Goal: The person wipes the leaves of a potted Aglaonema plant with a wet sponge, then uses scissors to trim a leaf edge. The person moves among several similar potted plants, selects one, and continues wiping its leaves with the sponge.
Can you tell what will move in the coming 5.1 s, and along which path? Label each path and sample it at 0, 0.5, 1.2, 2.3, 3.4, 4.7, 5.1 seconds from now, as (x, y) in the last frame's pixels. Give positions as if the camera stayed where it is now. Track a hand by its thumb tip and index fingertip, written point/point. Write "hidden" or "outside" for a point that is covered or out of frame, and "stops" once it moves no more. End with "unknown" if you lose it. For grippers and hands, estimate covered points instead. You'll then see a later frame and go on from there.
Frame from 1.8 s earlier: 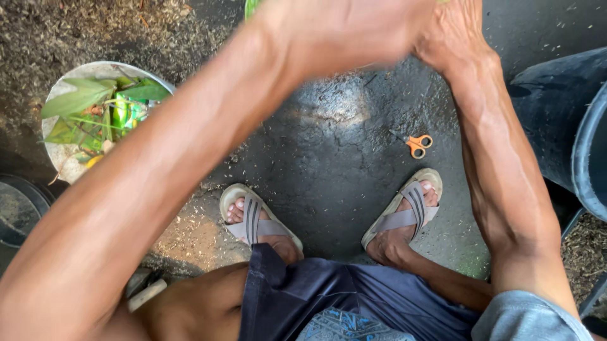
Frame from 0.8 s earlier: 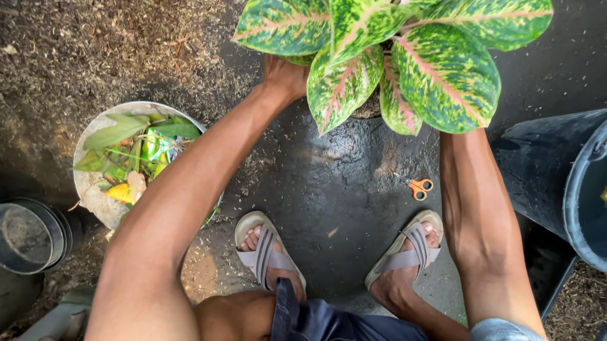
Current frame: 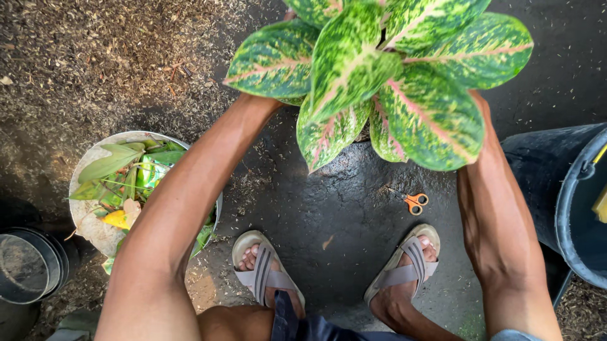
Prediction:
potted Aglaonema plant with pink-veined leaves: (379, 71) (370, 71) (355, 70) (363, 62) stops
yellow sponge: (600, 205) (600, 205) (600, 205) (600, 205) (600, 205) (546, 232) outside
left hand: (339, 61)/(335, 33) (344, 68)/(346, 35) (279, 84)/(266, 63) outside outside outside outside
right hand: (398, 96)/(401, 71) (387, 92)/(390, 65) (415, 163)/(427, 138) outside/(603, 167) (580, 199)/(568, 199) (550, 216)/(549, 201) outside

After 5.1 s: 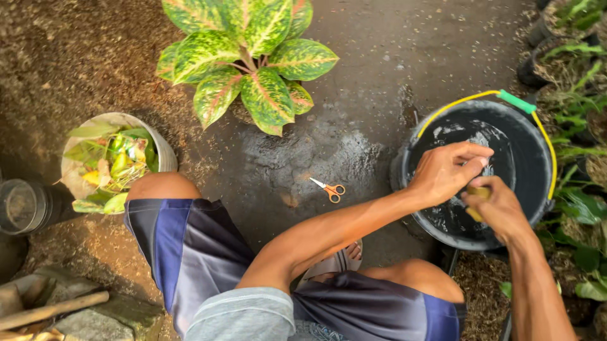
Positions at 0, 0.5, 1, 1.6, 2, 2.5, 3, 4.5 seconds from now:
yellow sponge: (476, 201) (470, 185) (463, 164) (203, 69) (206, 67) (194, 94) (189, 96) (283, 166)
left hand: (479, 160)/(485, 150) (347, 135)/(363, 140) (176, 114)/(203, 107) (215, 101)/(225, 82) (206, 101)/(221, 88) (205, 102)/(223, 90) (165, 107)/(206, 82) (232, 126)/(247, 118)
right hand: (466, 196)/(472, 182) (502, 167)/(503, 184) (441, 167)/(456, 147) (207, 80)/(197, 64) (213, 81)/(202, 70) (200, 100)/(190, 90) (195, 106)/(185, 97) (283, 166)/(274, 160)

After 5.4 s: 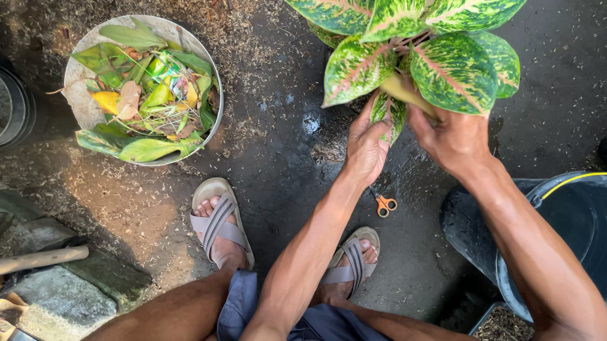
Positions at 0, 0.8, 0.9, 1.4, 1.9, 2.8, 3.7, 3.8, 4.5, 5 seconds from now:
yellow sponge: (403, 92) (376, 103) (381, 126) (389, 123) (397, 112) (412, 165) (394, 99) (389, 101) (316, 228) (342, 112)
left hand: (390, 127)/(385, 89) (379, 126)/(385, 90) (366, 121)/(381, 90) (348, 103)/(392, 83) (384, 120)/(384, 89) (421, 137)/(398, 88) (387, 109)/(379, 77) (397, 108)/(379, 75) (394, 122)/(423, 64) (360, 66)/(359, 52)
right hand: (410, 108)/(405, 82) (397, 123)/(386, 105) (398, 125)/(387, 111) (398, 160)/(387, 137) (415, 132)/(406, 110) (405, 159)/(402, 139) (390, 123)/(400, 100) (386, 130)/(391, 109) (332, 238)/(314, 213) (332, 124)/(346, 107)

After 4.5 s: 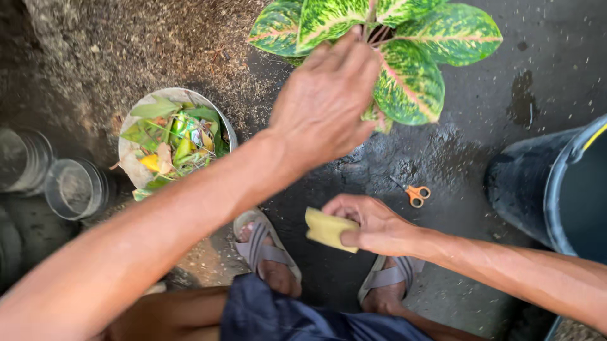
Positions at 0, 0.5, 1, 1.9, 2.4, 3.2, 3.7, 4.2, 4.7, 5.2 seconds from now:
yellow sponge: (331, 230) (328, 119) (306, 103) (328, 111) (297, 120) (359, 88) (363, 80) (382, 134) (392, 144) (399, 148)
left hand: (363, 117)/(368, 59) (327, 76)/(325, 64) (332, 48)/(326, 54) (327, 38)/(330, 47) (344, 60)/(335, 48) unknown
right hand: (348, 237)/(327, 216) (321, 132)/(332, 114) (301, 111)/(316, 88) (320, 117)/(342, 95) (300, 124)/(311, 98) (351, 88)/(370, 75) (364, 75)/(380, 68) (389, 128)/(390, 118) (400, 140)/(401, 130) (408, 138)/(409, 132)

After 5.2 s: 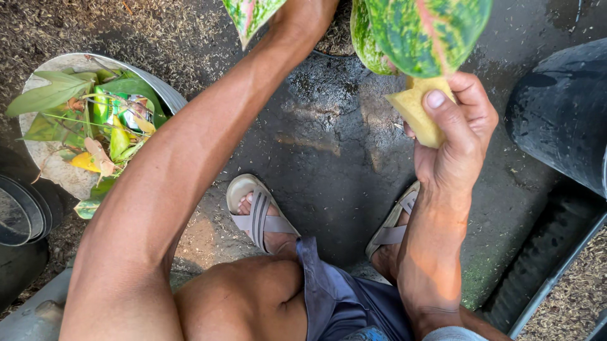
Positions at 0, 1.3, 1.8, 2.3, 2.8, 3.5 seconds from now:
yellow sponge: (421, 110) (421, 102) (572, 97) (603, 91) (598, 98) (595, 96)
left hand: outside outside (305, 40)/(286, 9) outside outside outside
right hand: (436, 95)/(435, 82) (435, 97)/(437, 74) (542, 104)/(554, 77) outside (593, 103)/outside (602, 100)/outside

